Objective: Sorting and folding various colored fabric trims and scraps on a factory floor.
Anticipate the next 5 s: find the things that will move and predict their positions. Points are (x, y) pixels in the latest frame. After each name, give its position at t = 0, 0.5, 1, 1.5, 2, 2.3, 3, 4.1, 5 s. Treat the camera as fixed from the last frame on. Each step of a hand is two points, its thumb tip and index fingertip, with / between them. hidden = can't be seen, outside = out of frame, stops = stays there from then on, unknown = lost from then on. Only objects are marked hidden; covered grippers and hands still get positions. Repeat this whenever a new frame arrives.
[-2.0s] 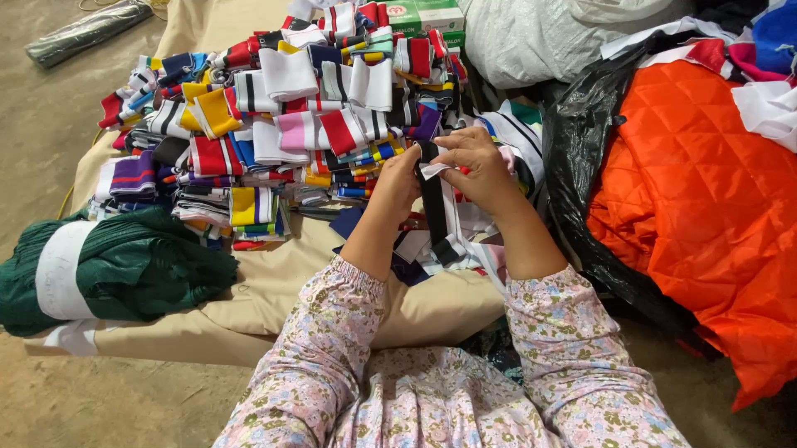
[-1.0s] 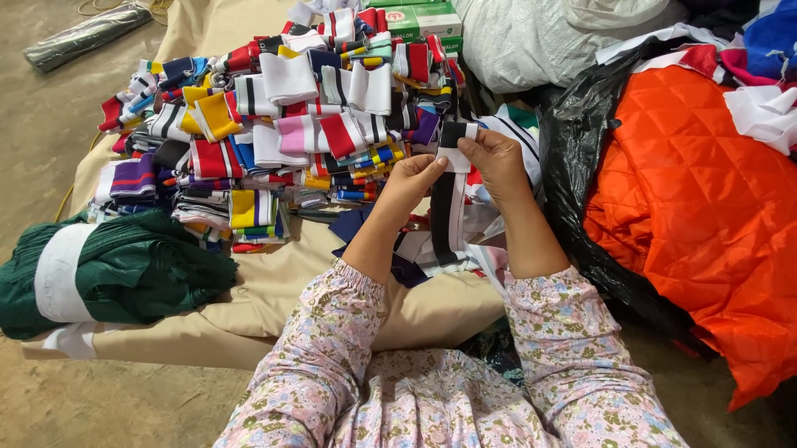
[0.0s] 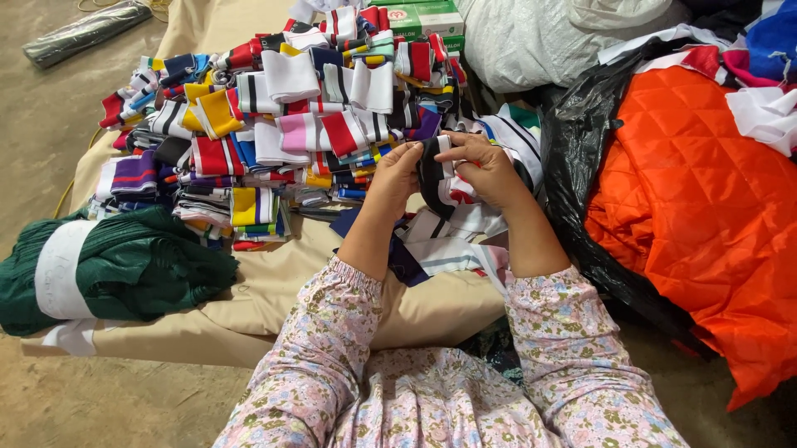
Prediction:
black and white fabric trim: (437, 174) (450, 166) (459, 163) (462, 163) (455, 166) (441, 168) (435, 153) (450, 148) (437, 153)
left hand: (419, 147)/(425, 147) (431, 147)/(443, 138) (460, 170)/(464, 178) (455, 172)/(461, 179) (449, 166)/(453, 178) (429, 154)/(431, 162) (425, 153)/(428, 140) (454, 167)/(453, 158) (427, 162)/(431, 152)
right hand: (458, 164)/(436, 154) (459, 144)/(456, 143) (468, 129)/(464, 140) (482, 122)/(480, 128) (464, 134)/(469, 132) (448, 161)/(448, 148) (457, 167)/(446, 158) (460, 143)/(454, 142) (452, 153)/(443, 143)

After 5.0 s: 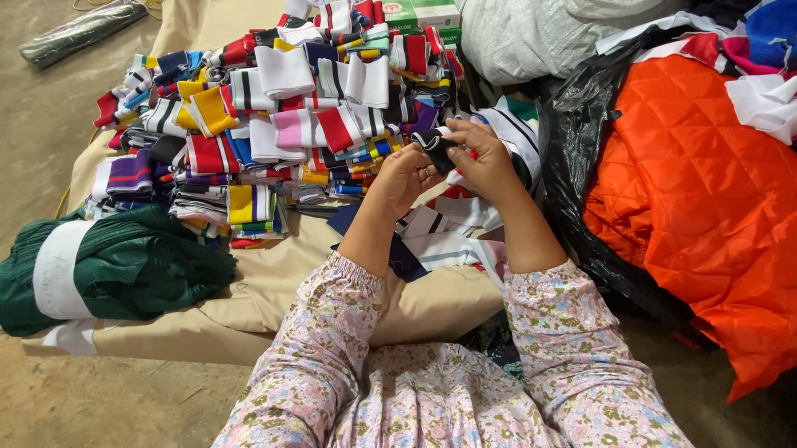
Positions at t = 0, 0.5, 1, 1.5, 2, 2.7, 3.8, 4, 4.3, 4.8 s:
black and white fabric trim: (436, 149) (430, 151) (436, 149) (408, 135) (227, 73) hidden (212, 91) stops
red and white fabric trim: hidden hidden hidden hidden hidden (471, 167) (452, 157) (454, 163) (433, 153) (460, 128)
left hand: (426, 159)/(429, 148) (418, 152)/(418, 155) (426, 150)/(431, 145) (399, 139)/(408, 132) (216, 68)/(215, 46) (196, 72)/(155, 35) (453, 181)/(449, 162) (437, 163)/(443, 156) (413, 152)/(422, 144) (403, 150)/(401, 120)
right hand: (451, 150)/(442, 140) (445, 164)/(434, 155) (462, 136)/(452, 119) (450, 145)/(448, 123) (448, 151)/(447, 128) (487, 130)/(481, 123) (469, 137)/(463, 138) (458, 135)/(457, 130) (440, 182)/(439, 170) (482, 108)/(464, 114)

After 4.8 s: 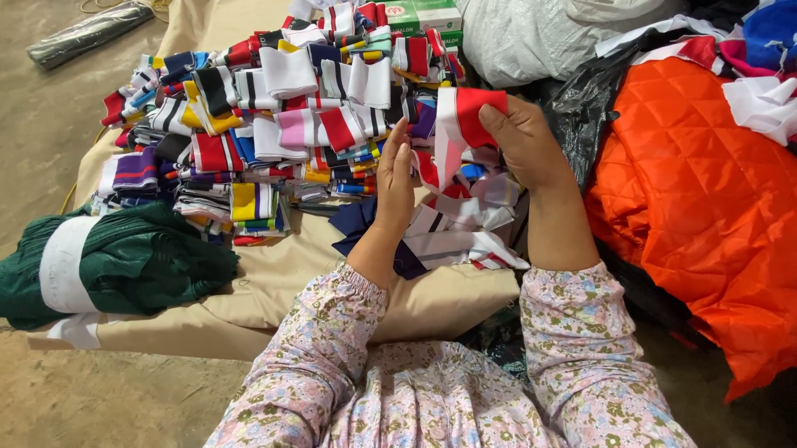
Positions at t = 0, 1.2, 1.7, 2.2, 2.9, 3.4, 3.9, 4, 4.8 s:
red and white fabric trim: (463, 127) (436, 215) (438, 217) (421, 203) (430, 203) (436, 202) (436, 201) (438, 206) (435, 210)
bunch of loose white striped trims: (471, 236) (471, 236) (486, 239) (495, 170) (496, 164) (522, 160) (520, 139) stops
left hand: (406, 149)/(405, 120) (435, 159)/(428, 160) (439, 159)/(432, 162) (400, 151)/(403, 154) (407, 149)/(412, 164) (415, 141)/(434, 152) (434, 158)/(445, 166) (431, 159)/(443, 168) (435, 164)/(439, 152)
right hand: (485, 107)/(468, 113) (492, 250)/(498, 231) (495, 257)/(492, 254) (524, 120)/(533, 112) (495, 221)/(518, 232) (573, 99)/(567, 96) (449, 175)/(451, 180) (448, 165)/(453, 176) (447, 163)/(451, 162)

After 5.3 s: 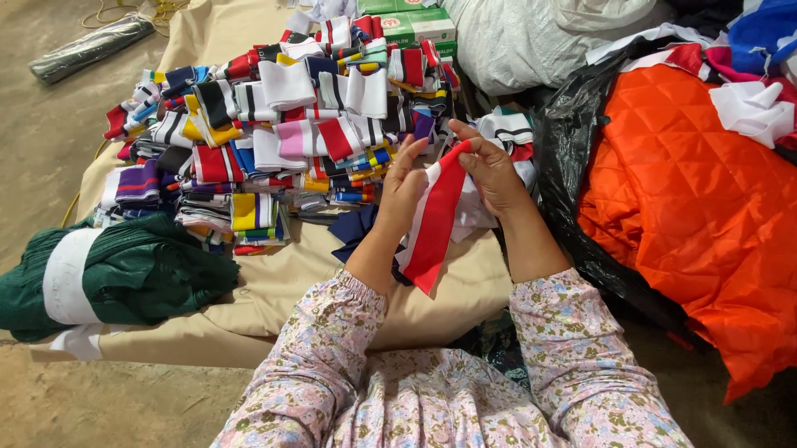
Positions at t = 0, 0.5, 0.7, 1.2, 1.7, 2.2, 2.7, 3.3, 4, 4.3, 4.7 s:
red and white fabric trim: (435, 213) (434, 204) (440, 205) (440, 203) (464, 180) (437, 139) (435, 171) (430, 182) (447, 171) (451, 157) (459, 155)
left hand: (421, 169)/(426, 138) (415, 151)/(430, 145) (421, 146)/(441, 148) (412, 141)/(423, 133) (450, 192)/(455, 191) (415, 149)/(418, 126) (428, 162)/(430, 142) (416, 153)/(426, 154) (442, 177)/(448, 170) (429, 161)/(437, 158) (432, 163)/(441, 163)
right hand: (456, 155)/(457, 153) (447, 129)/(443, 125) (454, 131)/(449, 127) (435, 145)/(439, 131) (498, 106)/(503, 100) (510, 114)/(511, 116) (440, 151)/(440, 146) (427, 184)/(426, 157) (458, 140)/(456, 141) (480, 124)/(482, 129) (493, 114)/(491, 117)

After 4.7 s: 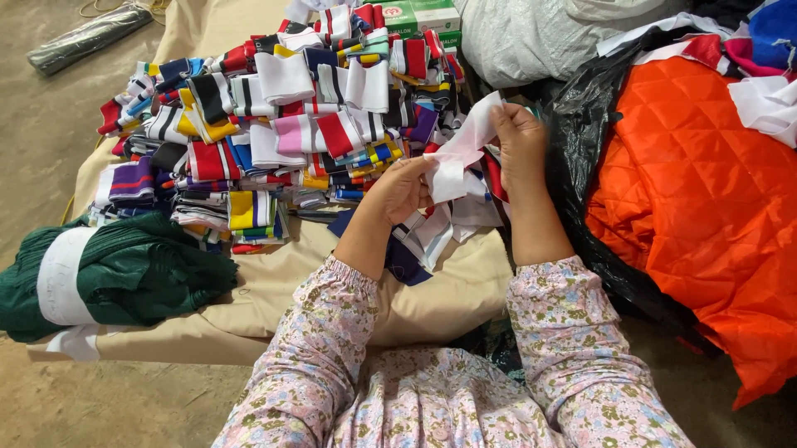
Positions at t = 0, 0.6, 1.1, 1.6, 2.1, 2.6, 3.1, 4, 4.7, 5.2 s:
red and white fabric trim: (461, 149) (435, 173) (432, 164) (462, 169) (451, 158) (468, 192) (454, 202) (448, 201) (438, 204) (441, 199)
left hand: (433, 158)/(443, 158) (423, 151)/(426, 160) (421, 148)/(431, 158) (462, 180)/(464, 180) (405, 179)/(412, 175) (425, 166)/(435, 184) (462, 182)/(464, 181) (443, 162)/(450, 176) (418, 142)/(431, 142) (439, 149)/(443, 131)
right hand: (495, 107)/(494, 111) (435, 179)/(433, 170) (441, 163)/(436, 158) (472, 132)/(480, 126) (525, 101)/(524, 98) (510, 97)/(517, 98) (462, 130)/(466, 123) (465, 126)/(467, 117) (446, 145)/(432, 131) (460, 134)/(456, 129)

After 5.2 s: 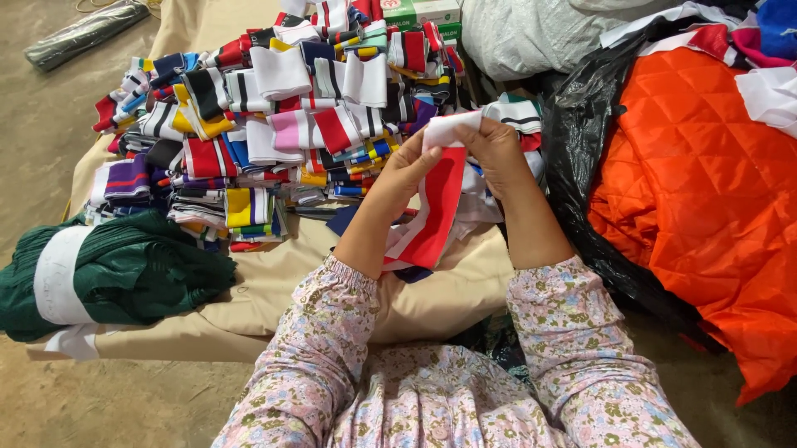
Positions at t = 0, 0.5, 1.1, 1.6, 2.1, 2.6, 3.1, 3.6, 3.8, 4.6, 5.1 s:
red and white fabric trim: (440, 195) (471, 162) (446, 185) (440, 192) (439, 192) (444, 186) (438, 190) (434, 191) (434, 188) (451, 171) (437, 175)
left hand: (437, 145)/(441, 126) (444, 182)/(454, 181) (436, 148)/(444, 153) (419, 138)/(433, 144) (420, 140)/(430, 137) (433, 141)/(437, 125) (423, 139)/(434, 152) (415, 136)/(426, 138) (419, 137)/(426, 134) (439, 145)/(448, 152) (405, 129)/(426, 135)
right hand: (458, 129)/(454, 124) (539, 94)/(537, 91) (455, 132)/(455, 126) (436, 154)/(434, 140) (457, 141)/(437, 127) (451, 137)/(449, 130) (440, 153)/(439, 136) (454, 140)/(440, 105) (437, 152)/(432, 140) (461, 133)/(464, 117) (444, 156)/(430, 141)

